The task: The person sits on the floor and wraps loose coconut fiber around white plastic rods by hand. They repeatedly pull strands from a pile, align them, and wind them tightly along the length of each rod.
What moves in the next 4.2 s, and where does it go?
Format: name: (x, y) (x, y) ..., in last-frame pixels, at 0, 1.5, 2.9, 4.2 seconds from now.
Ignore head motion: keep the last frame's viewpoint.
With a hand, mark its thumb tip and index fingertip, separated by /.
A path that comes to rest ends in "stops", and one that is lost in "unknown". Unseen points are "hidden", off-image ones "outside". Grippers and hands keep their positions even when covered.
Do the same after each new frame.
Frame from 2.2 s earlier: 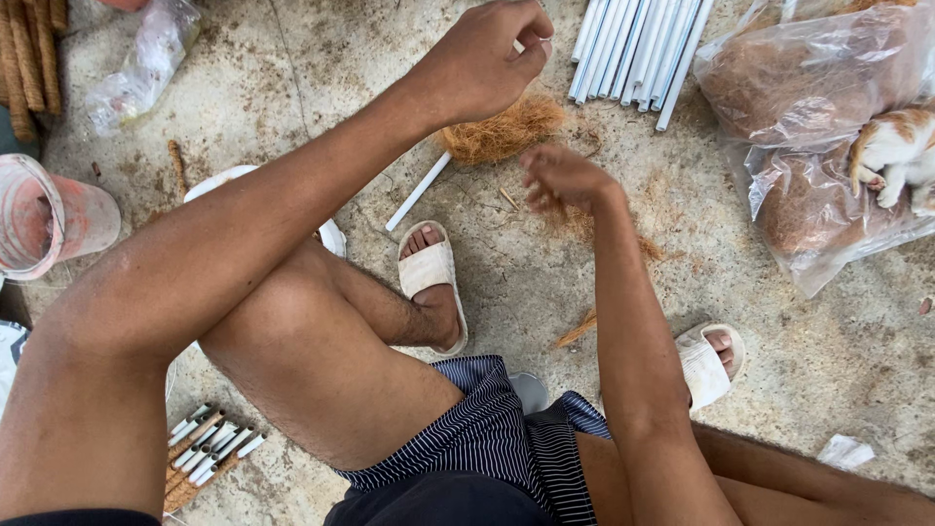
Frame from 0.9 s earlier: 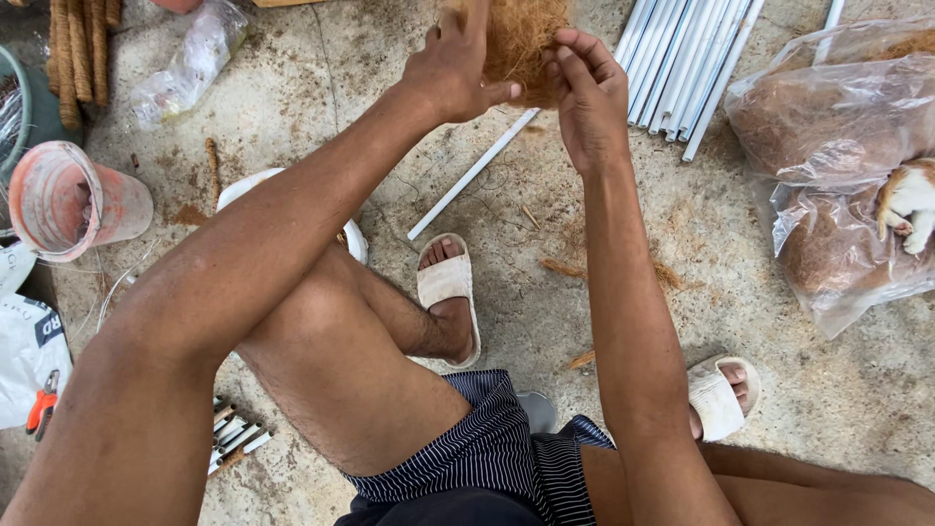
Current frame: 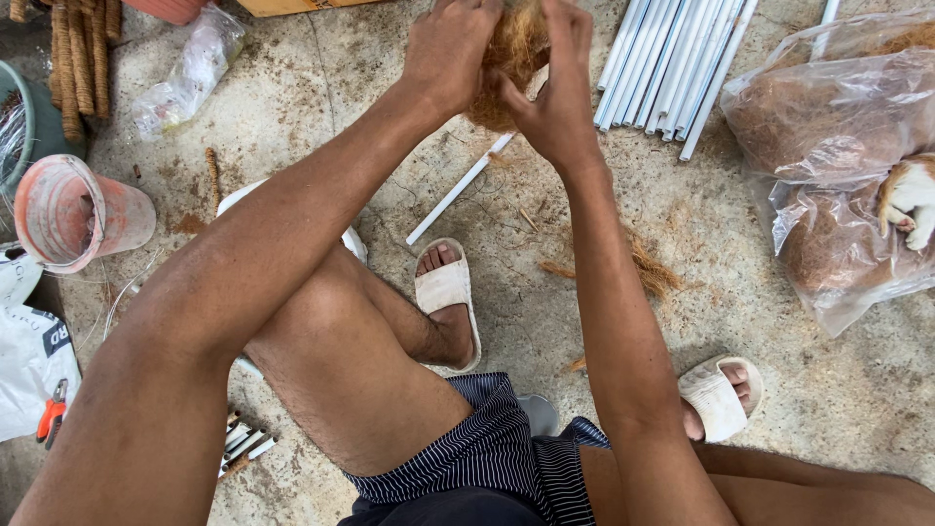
clump of brown coconut fiber: (507, 66) (521, 93) (486, 94) (440, 150)
tuft of brown coconut fiber: hidden hidden (677, 21) (602, 34)
left hand: (474, 51)/(493, 4) (513, 84)/(512, 60) (453, 68)/(459, 39) (551, 7)/(557, 27)
right hand: (507, 68)/(534, 4) (580, 47)/(573, 34) outside (634, 21)/(630, 34)

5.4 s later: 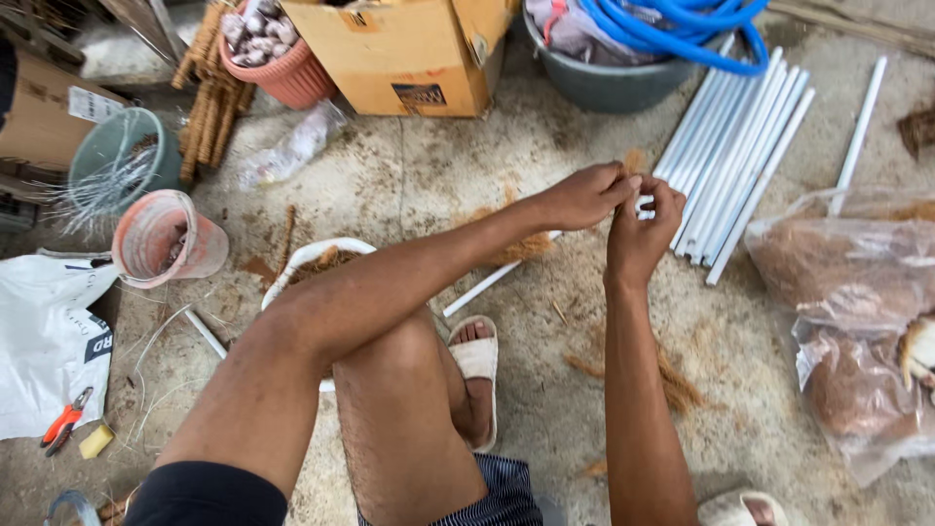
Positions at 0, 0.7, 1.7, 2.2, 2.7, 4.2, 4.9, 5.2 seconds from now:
tuft of brown coconut fiber: (633, 172) (635, 157) (635, 156) (648, 129) (646, 120) (704, 163) (684, 160) (673, 156)
left hand: (638, 181)/(631, 191) (644, 153)/(640, 133) (641, 142)/(641, 184) (653, 135)/(672, 128) (651, 133)/(674, 95) (676, 180)/(686, 173) (668, 161)/(670, 161) (662, 166)/(662, 160)
right hand: (630, 176)/(629, 180) (629, 173)/(632, 169) (628, 177)/(627, 170) (664, 186)/(654, 159) (658, 162)/(672, 123) (718, 160)/(701, 144) (673, 181)/(658, 194) (659, 183)/(659, 199)

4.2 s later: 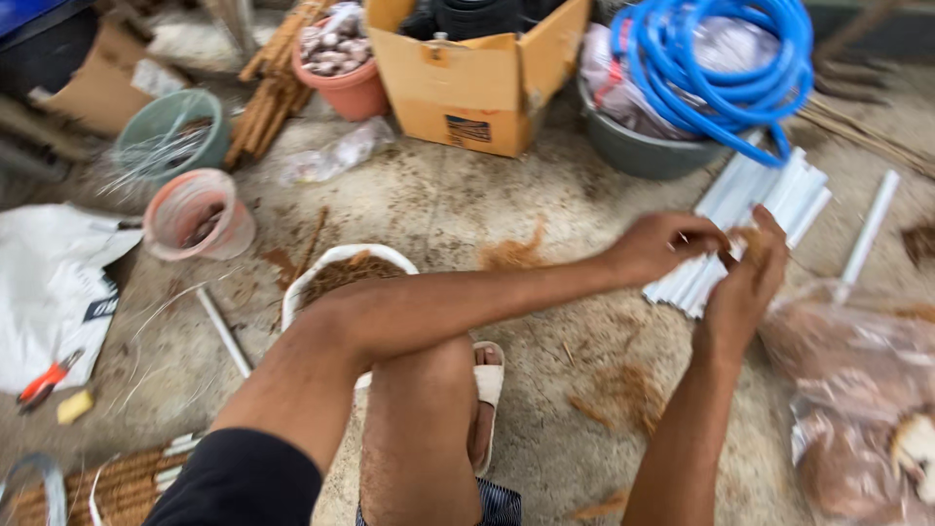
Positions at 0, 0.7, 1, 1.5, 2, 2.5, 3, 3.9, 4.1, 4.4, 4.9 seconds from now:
tuft of brown coconut fiber: (747, 240) (735, 232) (725, 227) (728, 244) (734, 239) (734, 239) (700, 193) (726, 234) (713, 247) (714, 243) (707, 256)
left hand: (717, 250)/(725, 246) (720, 230)/(720, 230) (713, 233)/(713, 228) (721, 253)/(718, 244) (724, 253)/(725, 245) (731, 241)/(736, 234) (710, 197)/(721, 190) (725, 265)/(702, 249) (706, 270)/(702, 258) (697, 264)/(695, 255) (698, 263)/(688, 266)
right hand: (762, 239)/(747, 223) (723, 247)/(706, 256) (709, 247)/(705, 261) (705, 260)/(711, 266) (716, 261)/(715, 274) (720, 260)/(714, 268) (714, 265)/(695, 276) (733, 258)/(735, 266) (763, 250)/(758, 261) (712, 268)/(729, 267) (741, 263)/(730, 272)

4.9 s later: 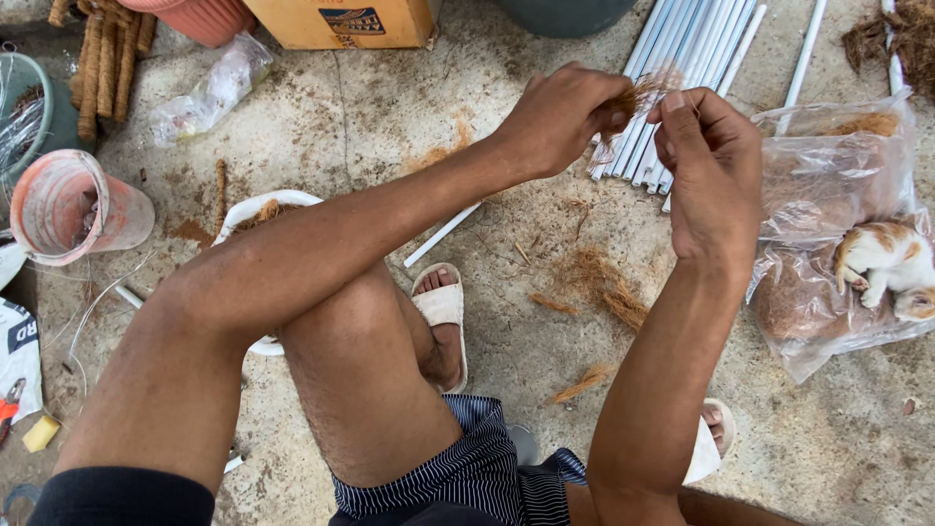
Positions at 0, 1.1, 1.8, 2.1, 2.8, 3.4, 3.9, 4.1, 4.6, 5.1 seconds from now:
tuft of brown coconut fiber: (628, 102) (626, 88) (659, 90) (642, 93) (616, 101) (644, 70) hidden hidden hidden hidden
left hand: (622, 114)/(613, 120) (623, 111)/(615, 113) (643, 91)/(638, 77) (641, 88)/(634, 83) (610, 121)/(621, 100) (629, 100)/(632, 102) (640, 97)/(647, 93) (640, 102)/(650, 97) unknown
right hand: (664, 100)/(654, 114) (698, 96)/(711, 63) (643, 100)/(644, 115) (626, 96)/(622, 97) (622, 129)/(624, 108) (612, 109)/(639, 97) (617, 96)/(635, 88) (636, 106)/(649, 101) (676, 93)/(682, 88) unknown

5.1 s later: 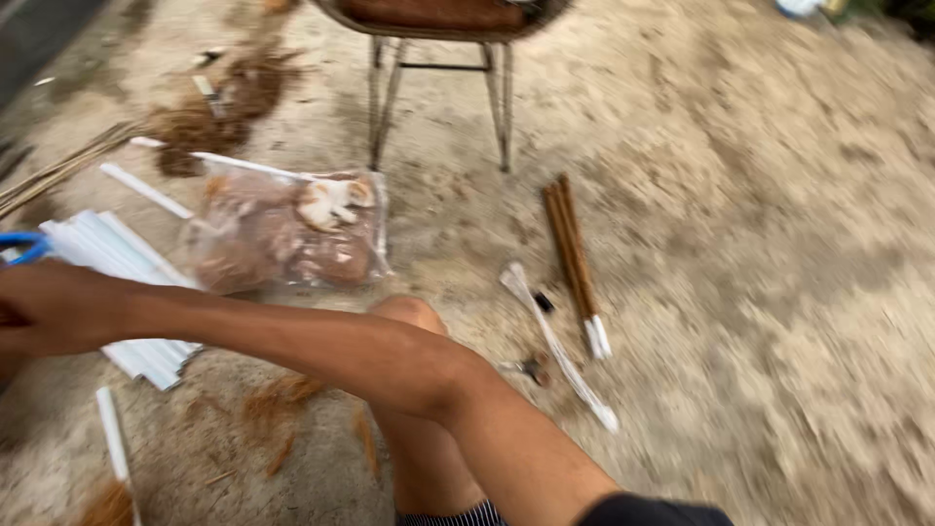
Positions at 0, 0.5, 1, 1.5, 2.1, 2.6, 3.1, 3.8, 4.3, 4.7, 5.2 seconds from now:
tuft of brown coconut fiber: hidden (8, 296) (35, 289) (108, 281) outside (13, 360) outside (26, 304) (46, 298) (48, 289) (36, 297)
left hand: (81, 315)/(86, 293) (29, 310)/(24, 313) (15, 317)/(13, 320) (80, 323)/(81, 324) (15, 378)/(12, 382) (47, 389)/(62, 390) (33, 397)/(59, 398) (45, 332)/(45, 327) (48, 322)/(61, 332) (60, 320)/(70, 330) (48, 327)/(69, 339)

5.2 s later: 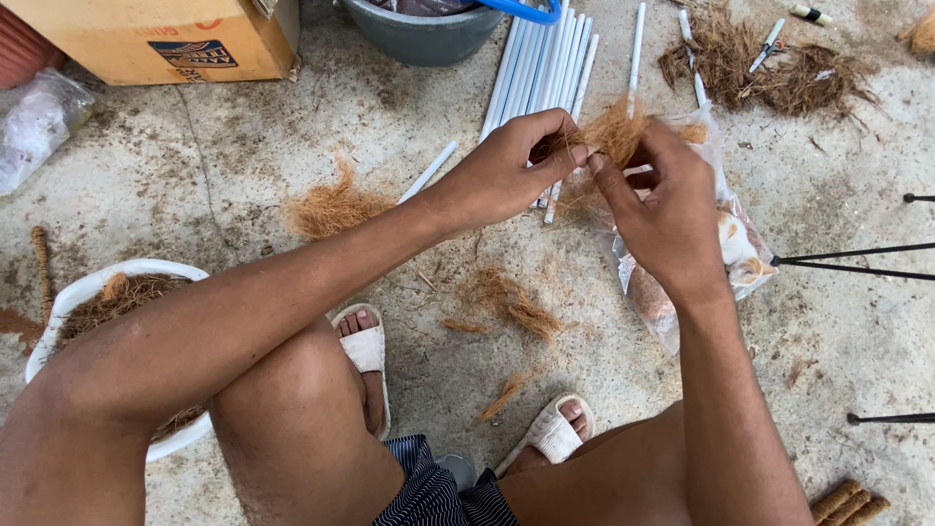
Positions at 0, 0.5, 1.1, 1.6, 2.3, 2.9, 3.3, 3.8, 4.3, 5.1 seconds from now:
tuft of brown coconut fiber: (614, 136) (622, 141) (617, 137) (603, 168) (637, 202) (626, 135) (635, 144) (667, 146) (654, 155) (625, 126)
left hand: (581, 159)/(567, 172) (595, 170)/(577, 189) (570, 142)/(568, 169) (556, 115)/(560, 148) (499, 38)/(507, 46) (599, 161)/(605, 140) (591, 156)/(597, 149) (602, 134)/(607, 146) (608, 164)/(594, 120) (559, 79)/(569, 68)
right hand: (599, 165)/(609, 147) (608, 155)/(620, 149) (609, 160)/(618, 161) (592, 219)/(592, 219) (658, 230)/(644, 231) (607, 150)/(612, 139) (604, 154)/(603, 137) (632, 148)/(635, 132) (627, 157)/(612, 173) (631, 136)/(610, 156)

